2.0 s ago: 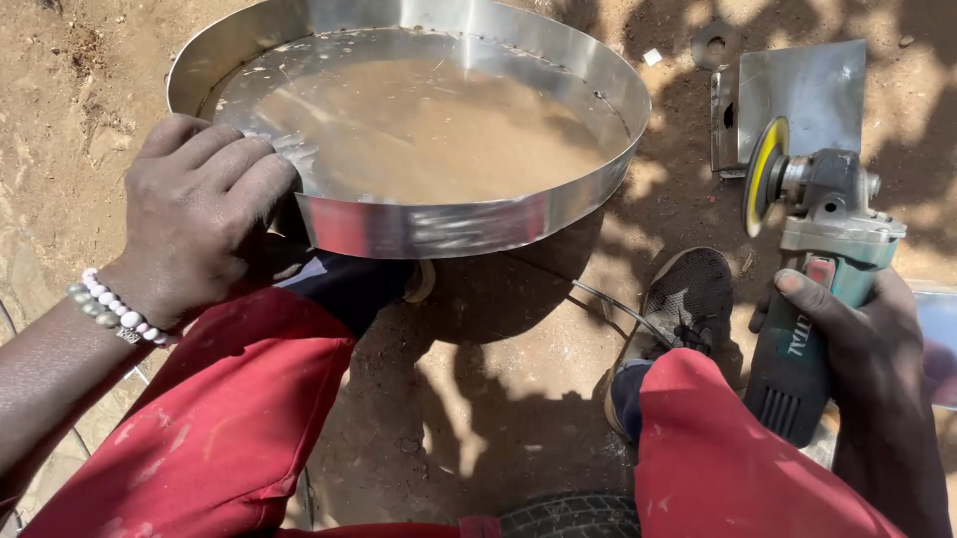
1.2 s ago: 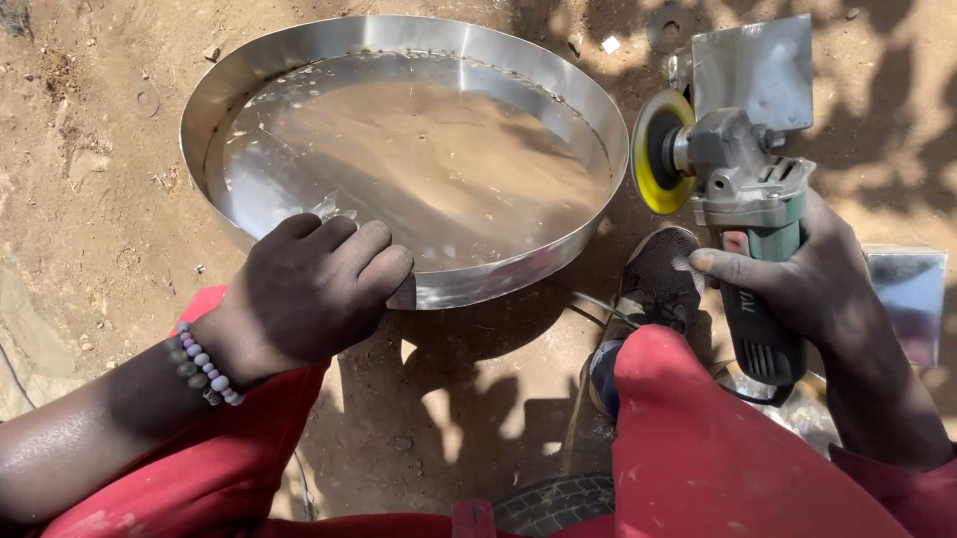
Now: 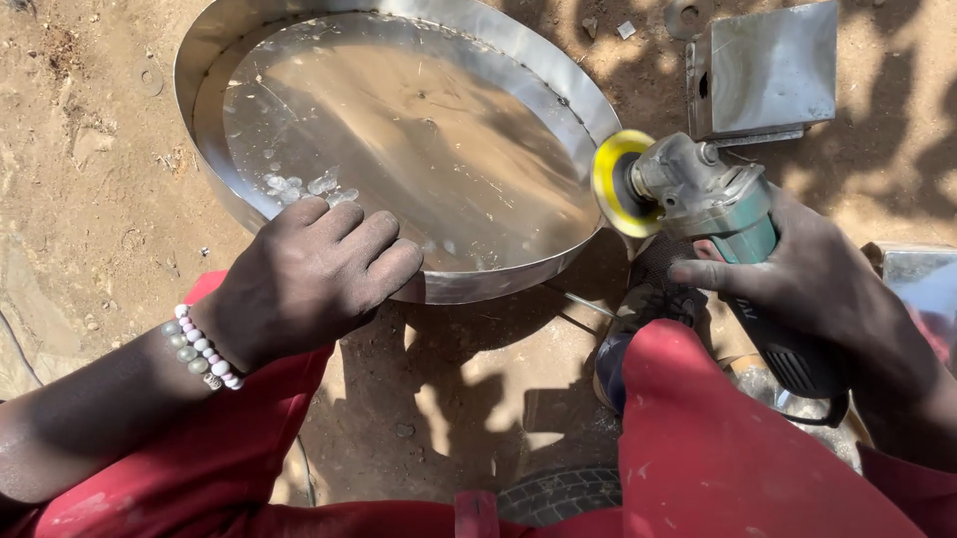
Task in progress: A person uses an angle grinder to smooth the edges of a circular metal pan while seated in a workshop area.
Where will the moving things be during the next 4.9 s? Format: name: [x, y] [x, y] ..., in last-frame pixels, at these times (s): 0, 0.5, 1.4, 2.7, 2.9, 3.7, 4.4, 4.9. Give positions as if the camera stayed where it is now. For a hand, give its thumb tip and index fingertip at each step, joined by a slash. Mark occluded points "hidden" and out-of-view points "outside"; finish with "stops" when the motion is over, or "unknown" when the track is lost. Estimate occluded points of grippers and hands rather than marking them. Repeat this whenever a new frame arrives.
round metal pan: [398, 143] [397, 145] [404, 141] [399, 103] [363, 96] [320, 126] [413, 138] [407, 144]
teal angle grinder with yellow disc: [733, 224] [717, 238] [733, 239] [771, 246] [764, 243] [747, 261] [795, 224] [750, 216]
left hand: [391, 227]/[379, 266] [381, 232]/[384, 262] [389, 225]/[389, 252] [296, 195]/[277, 219] [383, 198]/[327, 189] [179, 212]/[145, 192] [295, 224]/[280, 225] [299, 255]/[279, 242]
right hand: [678, 276]/[690, 212] [670, 287]/[679, 195] [677, 274]/[704, 218] [718, 255]/[748, 252] [715, 255]/[741, 252] [697, 274]/[724, 259] [745, 251]/[729, 202] [695, 244]/[734, 195]

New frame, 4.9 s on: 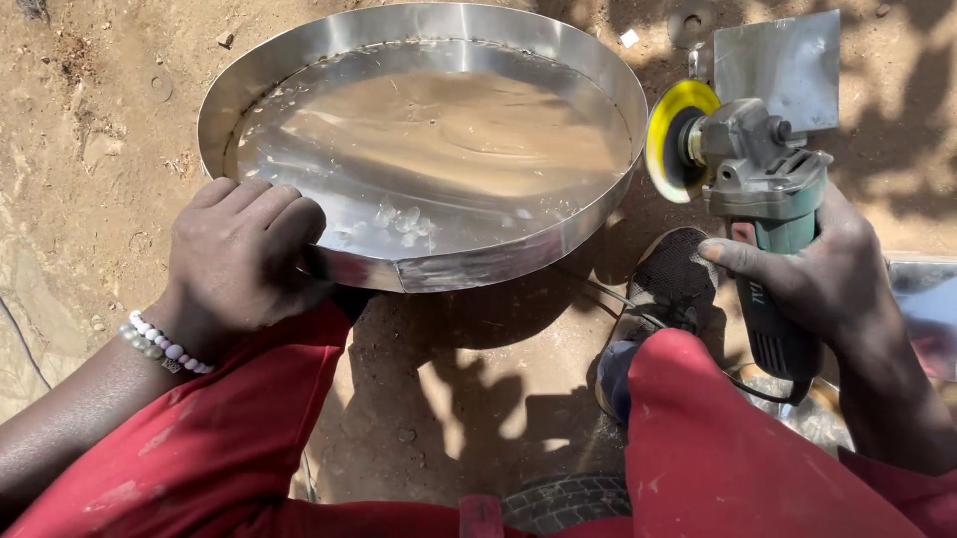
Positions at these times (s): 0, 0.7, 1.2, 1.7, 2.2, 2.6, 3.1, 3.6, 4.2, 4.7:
round metal pan: [423, 146] [423, 152] [411, 159] [417, 162] [412, 159] [411, 154] [411, 150] [410, 141] [374, 134] [396, 143]
teal angle grinder with yellow disc: [767, 221] [787, 224] [816, 233] [783, 225] [744, 224] [740, 226] [733, 233] [721, 256] [811, 241] [770, 203]
left hand: [314, 256]/[295, 242] [313, 248]/[295, 239] [354, 270]/[332, 264] [365, 256]/[357, 262] [360, 249]/[344, 256] [353, 247]/[338, 251] [363, 249]/[339, 246] [348, 235]/[335, 234] [334, 215]/[304, 228] [368, 223]/[367, 231]
right hand: [711, 248]/[750, 200] [750, 244]/[769, 215] [783, 262]/[780, 211] [761, 236]/[766, 220] [709, 245]/[718, 224] [704, 253]/[711, 232] [694, 259]/[726, 268] [679, 306]/[702, 225] [775, 271]/[755, 262] [723, 228]/[746, 182]

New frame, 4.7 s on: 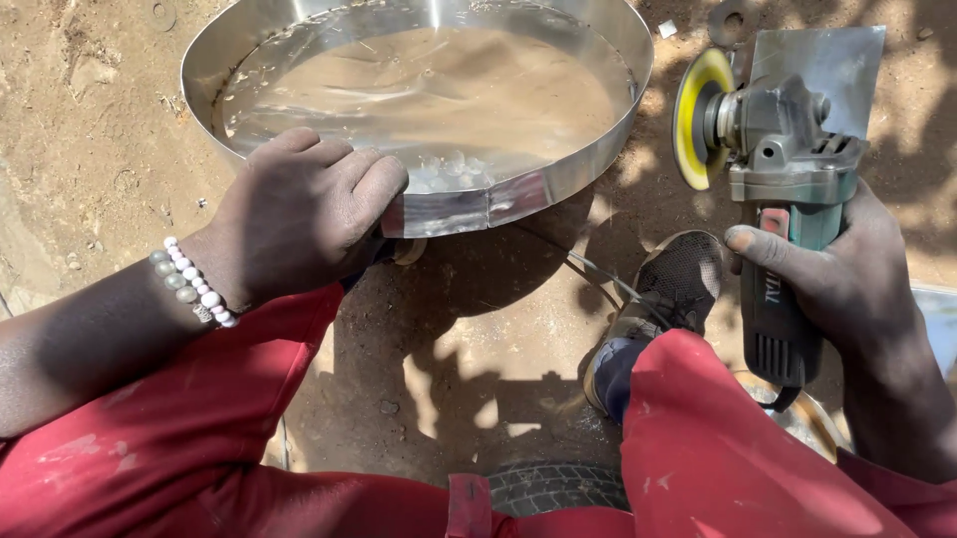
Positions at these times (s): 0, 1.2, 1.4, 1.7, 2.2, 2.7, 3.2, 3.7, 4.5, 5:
round metal pan: [417, 102] [410, 115] [409, 118] [410, 121] [415, 117] [438, 112] [437, 108] [433, 121] [415, 139] [416, 144]
teal angle grinder with yellow disc: [790, 212] [680, 242] [663, 246] [683, 246] [679, 254] [817, 245] [795, 239] [777, 246] [711, 238] [679, 239]
left hand: [377, 184]/[375, 192] [371, 205]/[388, 218] [370, 195]/[385, 227] [379, 191]/[384, 227] [392, 211]/[399, 216] [385, 194]/[394, 200] [401, 196]/[401, 198] [426, 228]/[434, 215] [444, 234]/[430, 237] [434, 245]/[459, 218]
right hand: [739, 233]/[767, 188] [627, 301]/[664, 226] [608, 311]/[641, 201] [622, 310]/[666, 214] [615, 322]/[666, 189] [722, 282]/[750, 227] [715, 277]/[779, 201] [682, 298]/[778, 190] [662, 314]/[697, 188] [624, 307]/[678, 177]

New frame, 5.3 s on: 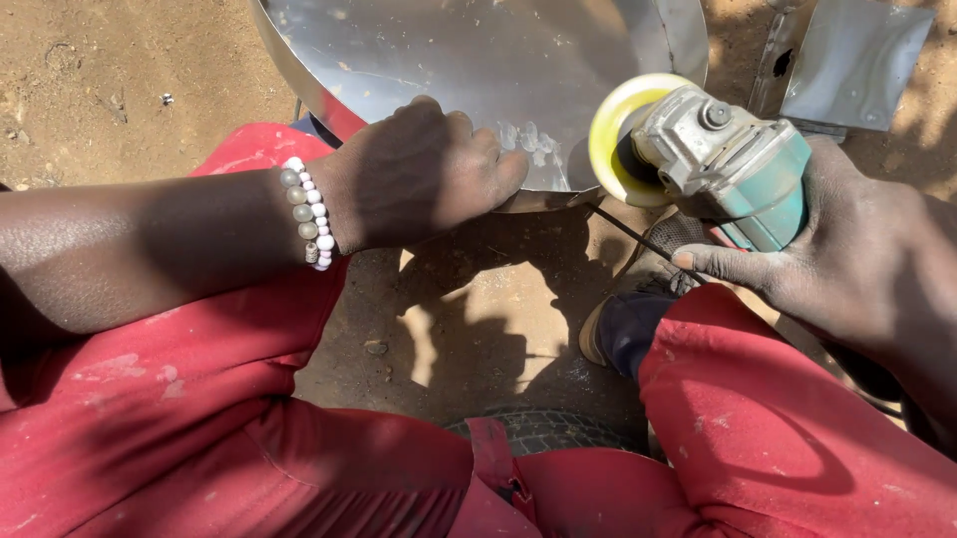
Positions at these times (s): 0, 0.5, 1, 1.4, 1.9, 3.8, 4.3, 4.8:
round metal pan: [478, 57] [503, 45] [501, 34] [489, 37] [473, 34] [512, 17] outside [538, 7]
teal angle grinder with yellow disc: [751, 191] [866, 205] [835, 197] [830, 186] [768, 193] hidden hidden hidden
left hand: [483, 159]/[471, 173] [481, 166]/[488, 146] [469, 156]/[482, 149] [464, 158]/[473, 148] [470, 162]/[467, 164] [478, 158]/[472, 119] [310, 0]/[293, 0] [466, 129]/[490, 136]
right hand: [694, 255]/[731, 136] [783, 227]/[818, 176] [754, 227]/[828, 172] [739, 215]/[809, 150] [684, 249]/[801, 127] unknown

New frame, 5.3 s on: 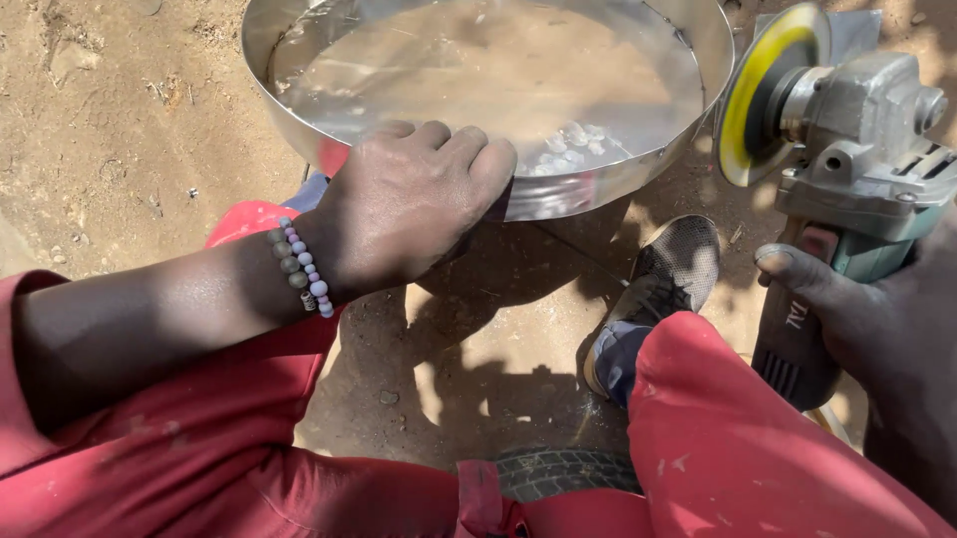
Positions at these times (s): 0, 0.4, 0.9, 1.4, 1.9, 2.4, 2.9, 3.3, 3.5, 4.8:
round metal pan: [487, 75] [481, 74] [475, 81] [466, 89] [466, 96] [463, 93] [466, 90] [466, 85] [487, 82] [459, 89]
teal angle grinder with yellow disc: [849, 227] [819, 248] [805, 242] [767, 256] [798, 232] [771, 239] [771, 240] [806, 225] [903, 226] [817, 180]
left hand: [456, 174]/[471, 176] [469, 193]/[499, 174] [470, 194]/[493, 193] [467, 198]/[486, 203] [484, 195]/[483, 213] [476, 192]/[481, 209] [467, 198]/[478, 202] [451, 189]/[469, 190] [453, 187]/[469, 170] [446, 196]/[462, 206]
right hand: [759, 250]/[827, 173] [733, 285]/[808, 210] [713, 292]/[793, 230] [700, 307]/[794, 220] [730, 272]/[787, 213] [703, 285]/[773, 225] [702, 271]/[772, 203] [734, 237]/[798, 189] [828, 245]/[847, 216] [748, 211]/[777, 192]

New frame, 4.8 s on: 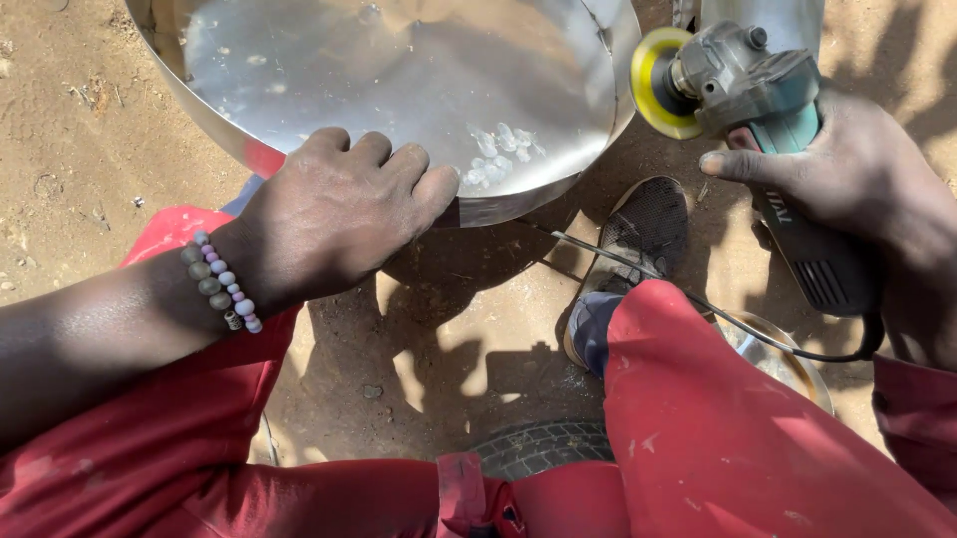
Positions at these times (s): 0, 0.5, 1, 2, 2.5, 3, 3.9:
round metal pan: [389, 67] [389, 74] [395, 69] [395, 66] [394, 53] outside outside
teal angle grinder with yellow disc: [775, 131] [769, 164] [754, 179] [751, 180] [765, 181] [723, 209] [675, 212]
left hand: [391, 184]/[409, 193] [383, 180]/[402, 191] [392, 178]/[400, 180] [394, 175]/[413, 180] [379, 152]/[397, 154] [381, 81]/outside [322, 47]/outside
right hand: [708, 171]/[737, 148] [718, 197]/[735, 185] [716, 200]/[745, 206] [683, 229]/[699, 170] [711, 201]/[736, 187] [729, 195]/[702, 211] [682, 195]/[638, 202]

